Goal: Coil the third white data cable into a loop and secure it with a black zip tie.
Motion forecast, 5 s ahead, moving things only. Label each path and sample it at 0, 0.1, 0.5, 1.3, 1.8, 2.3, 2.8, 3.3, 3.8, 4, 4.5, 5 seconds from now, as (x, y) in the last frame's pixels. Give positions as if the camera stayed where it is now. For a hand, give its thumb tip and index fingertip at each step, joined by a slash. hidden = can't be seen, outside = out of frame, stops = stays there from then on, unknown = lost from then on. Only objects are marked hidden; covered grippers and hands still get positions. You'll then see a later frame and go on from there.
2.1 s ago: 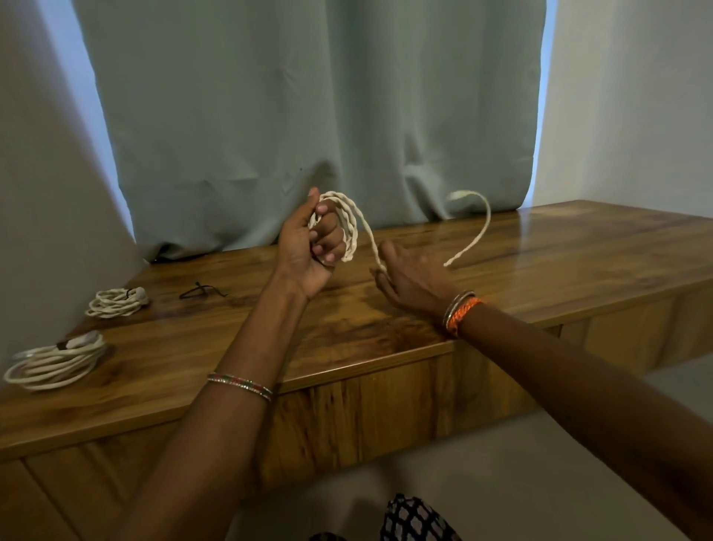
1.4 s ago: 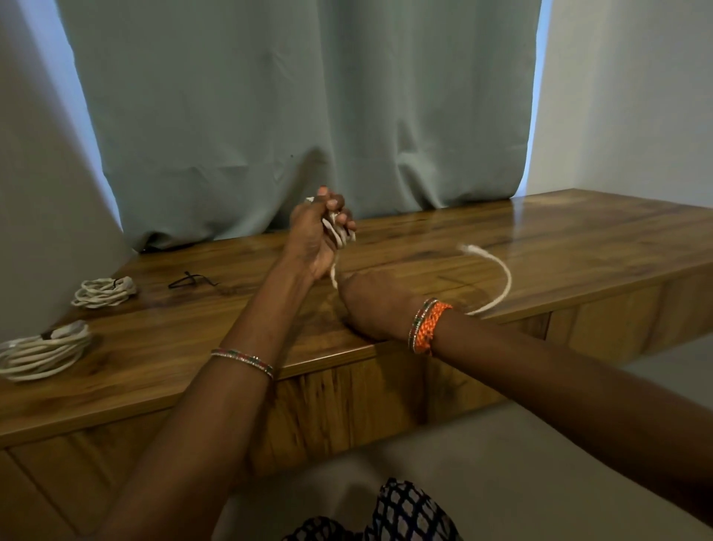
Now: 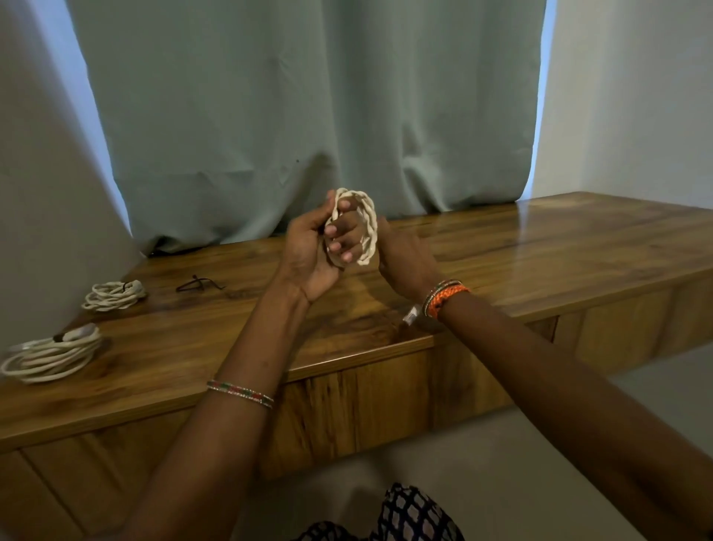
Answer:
white twisted data cable: (356, 225) (346, 227) (351, 224) (331, 248) (352, 258) (319, 239) (206, 255) (164, 264) (223, 258) (218, 267) (200, 267) (213, 277)
black zip tie: (198, 283) (198, 283) (198, 283) (198, 283) (198, 283) (198, 283) (213, 259) (225, 238) (236, 221) (188, 216) (212, 247) (224, 255)
left hand: (343, 196)/(351, 209) (329, 195)/(338, 210) (342, 193)/(348, 199) (346, 258)/(342, 267) (354, 214)/(350, 256) (301, 207)/(313, 229) (174, 218)/(193, 242) (115, 225)/(137, 248) (192, 235)/(208, 247) (195, 249)/(203, 255) (165, 249)/(181, 257) (199, 252)/(207, 259)
right hand: (384, 250)/(372, 226) (386, 260)/(376, 238) (365, 282)/(361, 255) (346, 316)/(354, 315) (353, 214)/(355, 217) (323, 211)/(303, 235) (232, 223)/(222, 245) (194, 267)/(195, 273) (259, 238)/(246, 234) (235, 245)/(217, 243) (230, 265)/(219, 260) (217, 230)/(213, 236)

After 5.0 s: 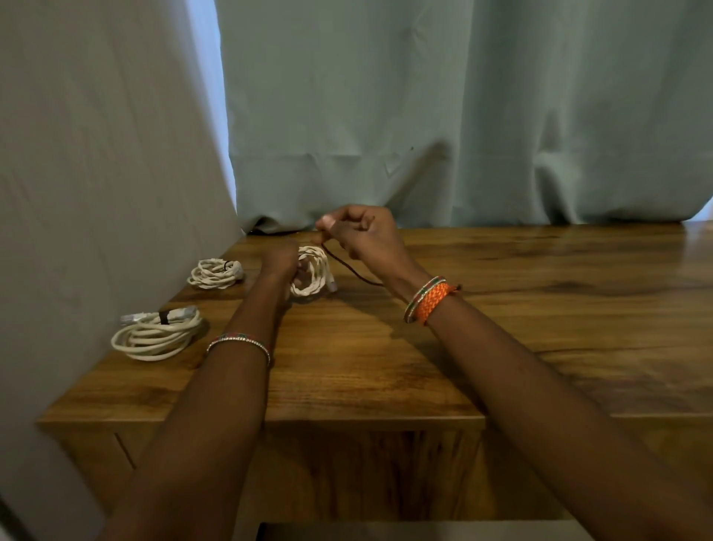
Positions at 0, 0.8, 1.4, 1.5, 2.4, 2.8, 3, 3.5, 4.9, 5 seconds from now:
white twisted data cable: (311, 271) (317, 277) (303, 271) (301, 270) (302, 264) (328, 258) (323, 247) (312, 259) (335, 269) (334, 269)
black zip tie: (343, 261) (345, 246) (337, 264) (334, 270) (316, 266) (338, 255) (331, 258) (319, 273) (348, 225) (347, 227)
left hand: (300, 241)/(308, 250) (315, 254)/(312, 264) (287, 244)/(289, 254) (286, 242)/(290, 253) (280, 221)/(285, 242) (316, 227)/(326, 243) (305, 223)/(314, 237) (298, 224)/(303, 239) (343, 222)/(349, 229) (341, 222)/(347, 228)
right hand: (330, 224)/(324, 230) (340, 233)/(327, 238) (365, 238)/(352, 241) (356, 245)/(345, 247) (328, 274)/(327, 273) (339, 272)/(341, 272) (328, 278)/(329, 270) (338, 273)/(344, 269) (359, 252)/(359, 243) (359, 252)/(358, 239)

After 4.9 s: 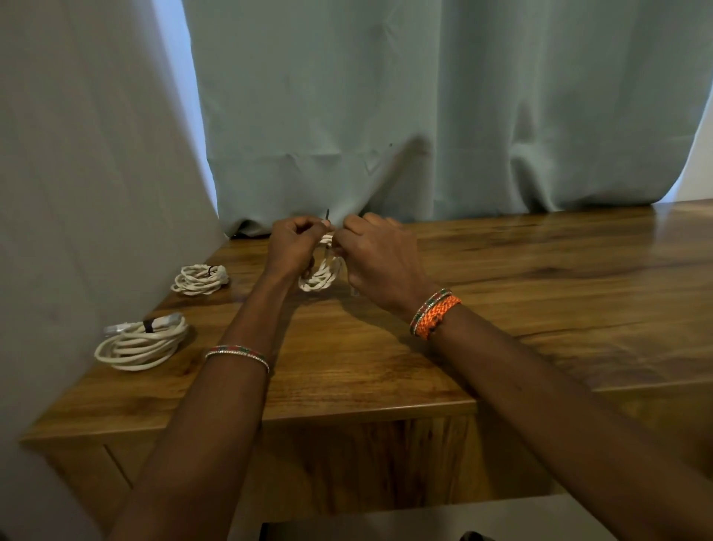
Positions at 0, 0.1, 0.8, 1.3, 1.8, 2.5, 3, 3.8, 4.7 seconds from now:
white twisted data cable: (320, 268) (318, 267) (352, 251) (367, 243) (359, 240) (351, 242) (332, 240) (325, 230) (337, 239)
black zip tie: (329, 223) (328, 225) (361, 220) (369, 214) (362, 215) (345, 217) (324, 222) (314, 231) (329, 228)
left hand: (324, 221)/(331, 227) (323, 221)/(329, 227) (354, 198)/(358, 209) (362, 187)/(368, 195) (350, 181)/(357, 191) (326, 182)/(333, 200) (294, 196)/(303, 208) (290, 214)/(301, 222) (295, 199)/(306, 213)
right hand: (342, 250)/(342, 240) (342, 250)/(340, 237) (367, 201)/(361, 205) (362, 206)/(363, 208) (361, 197)/(361, 196) (342, 210)/(338, 211) (319, 271)/(317, 249) (312, 259)/(315, 258) (334, 247)/(332, 241)

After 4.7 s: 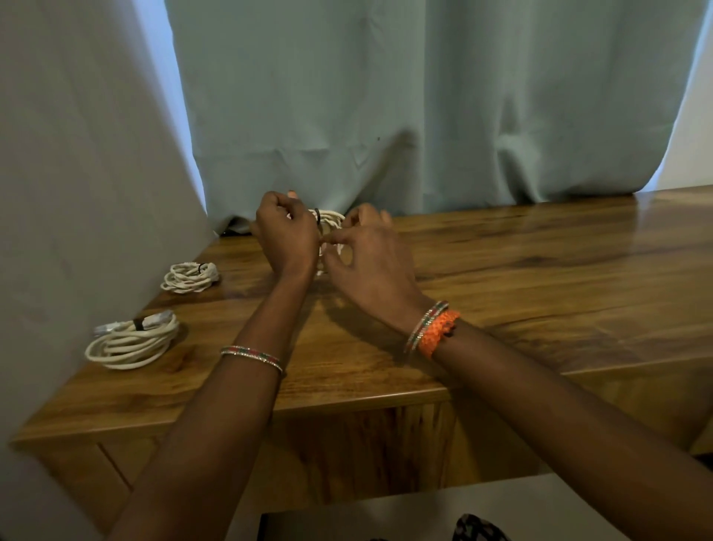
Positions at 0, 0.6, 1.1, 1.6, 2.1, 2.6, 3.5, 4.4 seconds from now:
white twisted data cable: (328, 232) (321, 224) (324, 225) (328, 245) (368, 259) (396, 257) (379, 272) (386, 265)
black zip tie: (319, 221) (307, 217) (313, 221) (338, 239) (366, 209) (398, 224) (378, 218) (384, 239)
left hand: (284, 193)/(295, 207) (266, 198)/(280, 207) (278, 206)/(293, 219) (298, 190)/(304, 208) (354, 192)/(353, 214) (381, 185)/(382, 215) (368, 216)/(370, 229) (367, 201)/(369, 218)
right hand: (325, 240)/(322, 234) (320, 245)/(311, 237) (318, 237)/(316, 237) (329, 227)/(326, 251) (375, 163)/(376, 170) (376, 222)/(373, 227) (374, 183)/(375, 166) (373, 237)/(377, 238)

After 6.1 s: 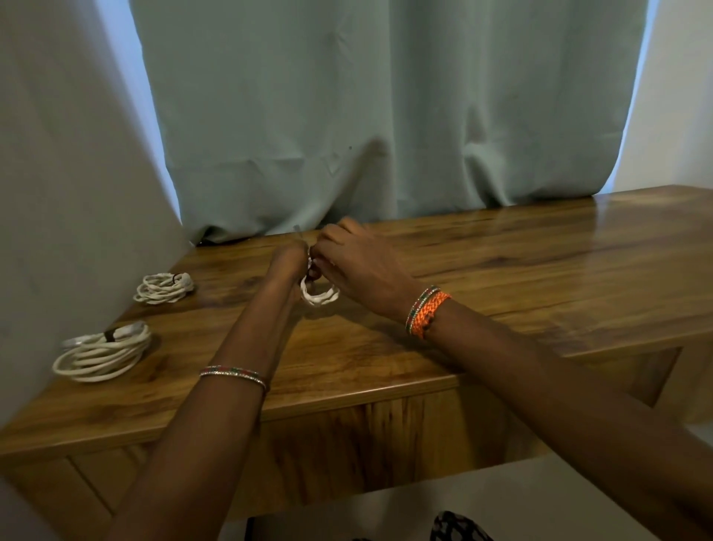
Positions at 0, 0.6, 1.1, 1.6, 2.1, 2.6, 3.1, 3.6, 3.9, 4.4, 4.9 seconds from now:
white twisted data cable: (319, 283) (333, 265) (350, 255) (329, 255) (338, 263) (335, 264) (331, 264) (333, 266) (343, 267) (360, 276) (378, 279)
black zip tie: (310, 257) (331, 221) (355, 211) (336, 227) (334, 219) (336, 231) (328, 229) (333, 231) (347, 231) (373, 240) (391, 248)
left hand: (301, 254)/(309, 255) (326, 209)/(324, 230) (336, 219)/(347, 239) (327, 221)/(324, 216) (330, 218)/(331, 215) (325, 222)/(329, 220) (321, 222)/(328, 219) (323, 225)/(332, 221) (335, 227)/(344, 223) (370, 256)/(365, 260) (393, 268)/(387, 260)
right hand: (319, 263)/(321, 257) (336, 217)/(337, 228) (359, 216)/(359, 221) (339, 221)/(341, 226) (335, 217)/(337, 219) (333, 217)/(333, 217) (329, 223)/(328, 223) (337, 222)/(338, 223) (352, 223)/(348, 220) (396, 229)/(386, 219) (402, 228)/(391, 218)

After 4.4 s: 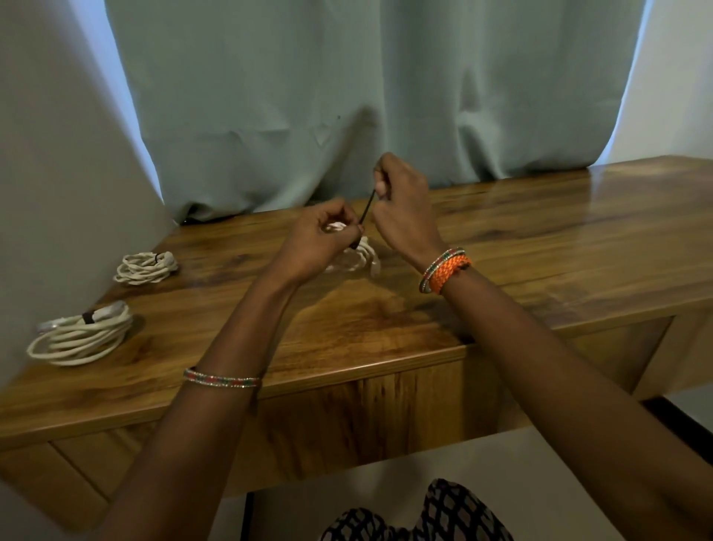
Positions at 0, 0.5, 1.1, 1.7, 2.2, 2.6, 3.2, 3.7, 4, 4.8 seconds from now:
white twisted data cable: (352, 250) (371, 252) (354, 234) (388, 241) (385, 241) (378, 246) (376, 252) stops
black zip tie: (365, 212) (384, 220) (377, 227) (405, 202) (400, 200) (393, 207) (397, 218) (396, 221) stops
left hand: (363, 229)/(357, 232) (387, 240)/(381, 232) (376, 237)/(378, 212) (407, 211)/(408, 206) (391, 211)/(398, 203) (384, 216)/(387, 212) (382, 225)/(389, 219) (384, 227)/(388, 220) (385, 227)/(391, 219) (387, 233)/(393, 222)
right hand: (389, 199)/(379, 189) (396, 199)/(384, 188) (397, 190)/(391, 190) (419, 169)/(426, 148) (422, 185)/(432, 163) (412, 184)/(401, 179) (408, 209)/(401, 201) (406, 216)/(400, 210) (406, 213)/(401, 207) (407, 219)/(401, 217)

